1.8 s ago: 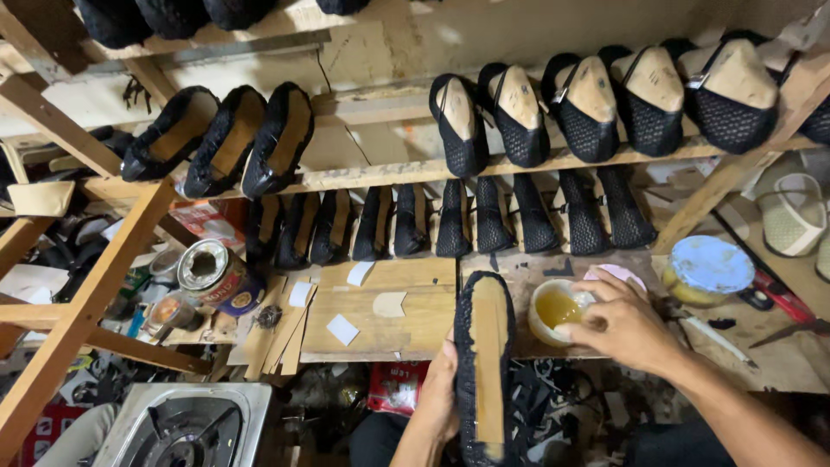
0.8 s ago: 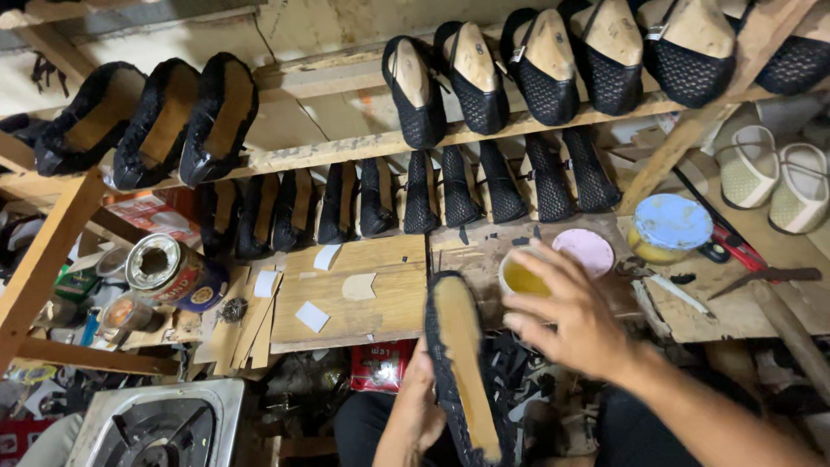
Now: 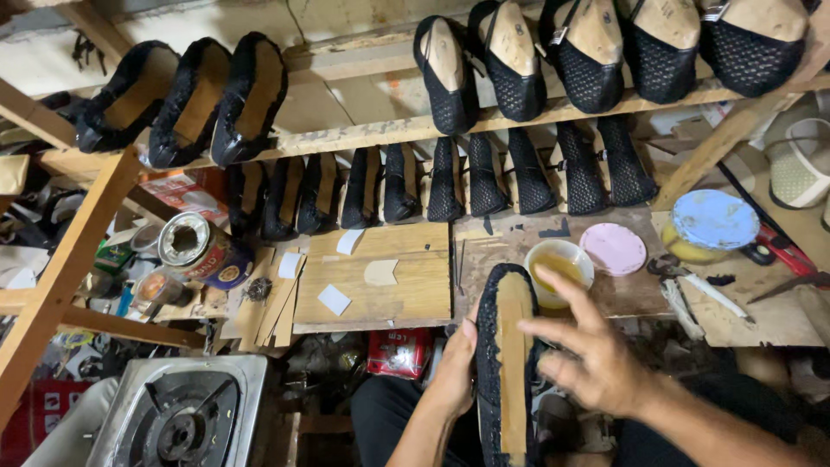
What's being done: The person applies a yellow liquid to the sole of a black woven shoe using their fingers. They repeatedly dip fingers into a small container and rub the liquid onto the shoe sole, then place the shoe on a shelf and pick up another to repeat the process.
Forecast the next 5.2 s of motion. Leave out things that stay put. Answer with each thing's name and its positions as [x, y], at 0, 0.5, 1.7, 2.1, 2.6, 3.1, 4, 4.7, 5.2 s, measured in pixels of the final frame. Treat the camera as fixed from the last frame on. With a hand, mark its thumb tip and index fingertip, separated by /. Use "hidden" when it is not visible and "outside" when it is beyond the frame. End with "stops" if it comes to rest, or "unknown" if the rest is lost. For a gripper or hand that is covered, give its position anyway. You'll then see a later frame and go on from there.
black woven shoe on a wooden last: [507, 367] [515, 367] [495, 370] [512, 372] [513, 375] [512, 377] [479, 353] [480, 342] [509, 336]
left hand: [467, 320]/[495, 293] [485, 325]/[506, 294] [448, 333]/[477, 306] [476, 351]/[493, 305] [488, 360]/[495, 307] [493, 367]/[493, 309] [417, 333]/[465, 308] [450, 335]/[460, 298] [477, 309]/[482, 279]
right hand: [549, 364]/[529, 329] [527, 391]/[502, 375] [552, 303]/[563, 287] [534, 351]/[516, 301] [517, 353]/[502, 327] [524, 341]/[511, 315] [594, 322]/[568, 276] [560, 269]/[565, 285] [521, 416]/[490, 370]

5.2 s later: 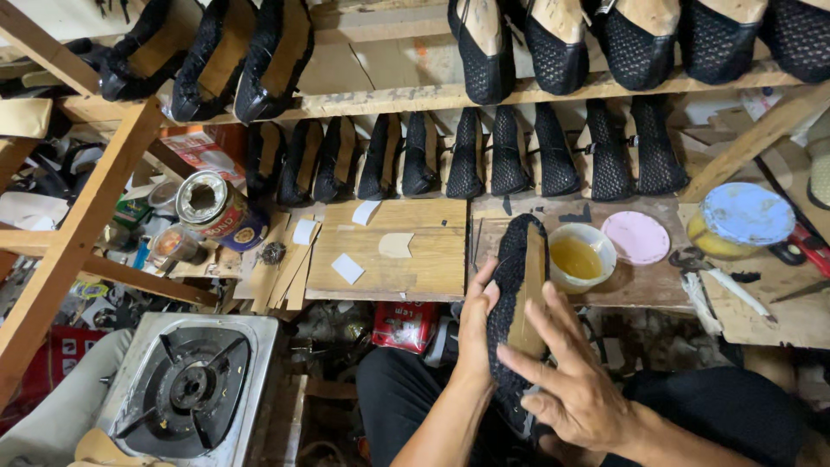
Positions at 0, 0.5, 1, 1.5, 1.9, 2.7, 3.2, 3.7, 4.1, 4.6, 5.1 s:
black woven shoe on a wooden last: [520, 318] [517, 324] [515, 321] [513, 310] [495, 311] [502, 315] [511, 320] [493, 328] [497, 334] [511, 334] [513, 346]
left hand: [491, 289]/[497, 259] [485, 283]/[499, 261] [481, 283]/[497, 260] [483, 295]/[492, 257] [467, 305]/[472, 270] [479, 299]/[477, 268] [490, 309]/[484, 271] [464, 311]/[466, 279] [467, 318]/[473, 285] [484, 322]/[486, 285] [484, 333]/[491, 294]
right hand: [529, 395]/[501, 348] [523, 378]/[500, 350] [530, 393]/[509, 372] [524, 383]/[503, 358] [544, 324]/[535, 298] [539, 371]/[521, 335] [532, 354]/[516, 332] [548, 281]/[561, 246] [565, 293]/[562, 306] [521, 373]/[515, 320] [531, 344]/[514, 326]

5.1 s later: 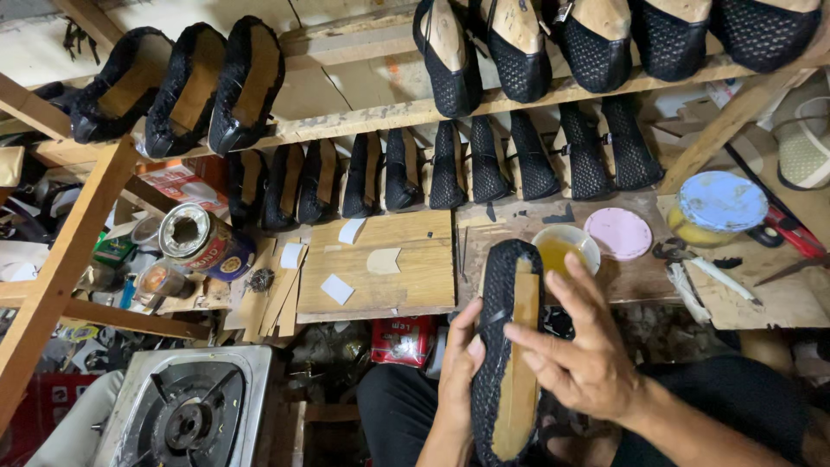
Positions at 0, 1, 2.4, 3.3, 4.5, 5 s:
black woven shoe on a wooden last: [508, 352] [473, 338] [503, 360] [500, 362] [483, 369] [467, 381]
left hand: [479, 342]/[483, 301] [442, 319]/[450, 292] [477, 349]/[488, 312] [479, 364]/[482, 321] [448, 357]/[475, 323] [431, 365]/[464, 329]
right hand: [525, 349]/[506, 332] [535, 328]/[535, 311] [530, 349]/[513, 318] [533, 317]/[524, 285] [532, 324]/[521, 297] [559, 279]/[572, 279]

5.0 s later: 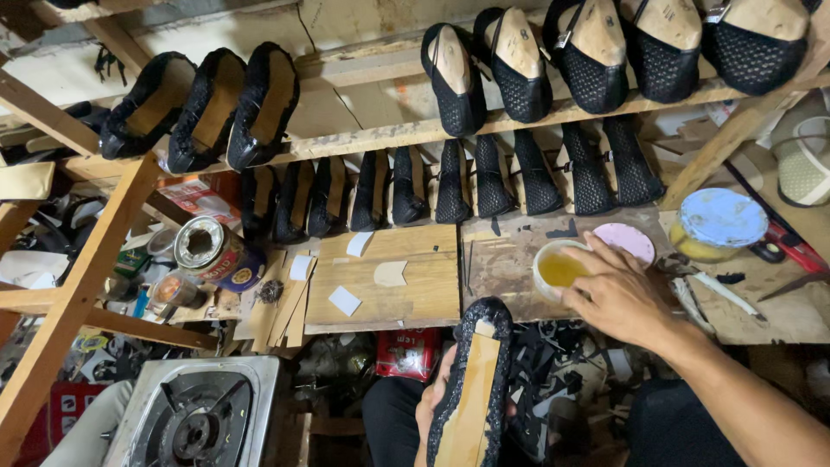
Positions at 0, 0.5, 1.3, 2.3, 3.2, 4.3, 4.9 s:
black woven shoe on a wooden last: [472, 393] [497, 386] [508, 355] [488, 347] [501, 336] [508, 343] [477, 352]
left hand: [436, 376]/[469, 341] [460, 370]/[484, 333] [474, 343]/[483, 308] [453, 343]/[467, 310] [467, 326]/[477, 298] [477, 332]/[484, 304] [442, 343]/[460, 313]
right hand: [563, 293]/[576, 293] [534, 362]/[509, 334] [514, 399]/[495, 365] [551, 297]/[563, 269] [529, 422]/[500, 412] [529, 380]/[506, 353] [576, 299]/[581, 289]

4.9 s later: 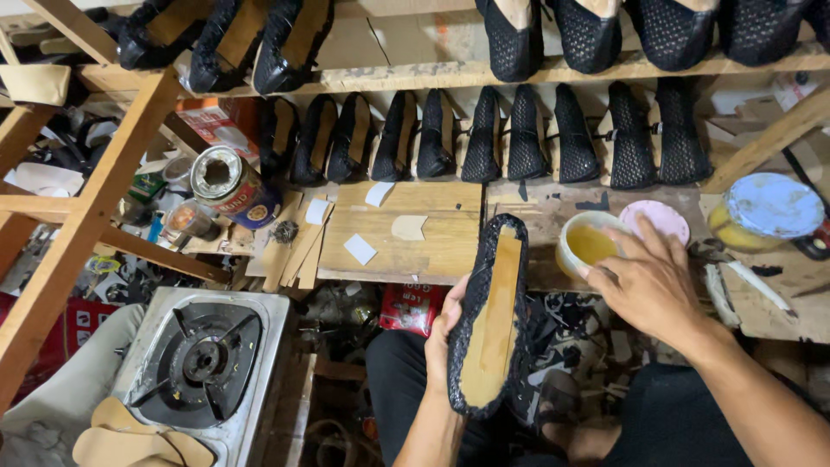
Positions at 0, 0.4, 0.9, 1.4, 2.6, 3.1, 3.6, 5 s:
black woven shoe on a wooden last: [489, 317] [502, 320] [493, 299] [514, 336] [539, 326] [422, 153] [363, 22] [362, 20]
left hand: [455, 303]/[475, 276] [463, 314]/[490, 276] [460, 291]/[479, 259] [480, 332]/[501, 286] [434, 306]/[466, 311] [374, 229]/[396, 206] [328, 64]/[355, 70] [538, 22]/[490, 7]
right hand: [594, 276]/[600, 267] [603, 277]/[572, 267] [511, 408]/[493, 371] [560, 288]/[550, 253] [629, 339]/[633, 256] [678, 227]/[699, 197] [659, 229]/[671, 204] [644, 242]/[656, 226]

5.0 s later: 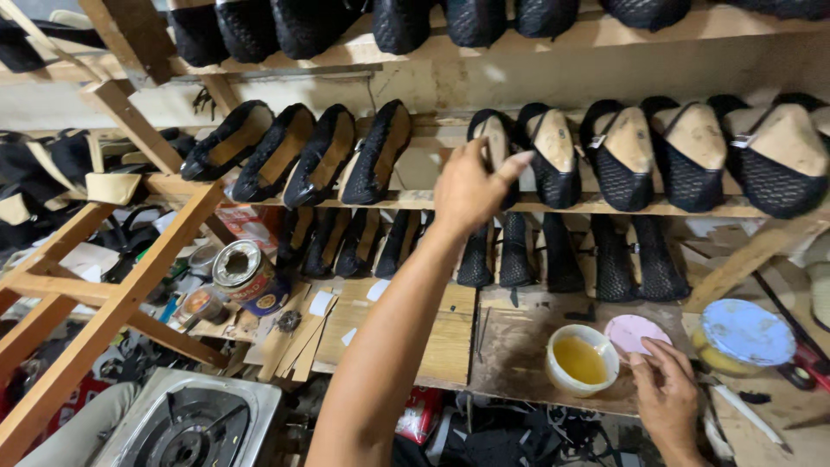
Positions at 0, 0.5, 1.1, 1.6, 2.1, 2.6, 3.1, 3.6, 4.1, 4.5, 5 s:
black woven shoe on a wooden last: [493, 156] [474, 285] [470, 437] [517, 416] [536, 425] [529, 446] [498, 411] [523, 406] [491, 405] [490, 399] [519, 403]
left hand: [519, 160]/[481, 145] [437, 299]/[450, 255] [439, 424]/[466, 405] [484, 392]/[510, 365] [507, 405]/[524, 375] [498, 424]/[520, 394] [461, 397]/[488, 367] [492, 393]/[509, 361] [464, 388]/[485, 362] [457, 383]/[481, 358] [486, 380]/[504, 353]
right hand: [635, 354]/[646, 338] [631, 351]/[642, 335] [558, 395]/[568, 354] [574, 449]/[549, 414] outside/[521, 441] [571, 427]/[555, 398] [573, 373]/[591, 371] outside/[504, 431] [559, 393]/[559, 368] [577, 369]/[592, 370] outside/[497, 441]

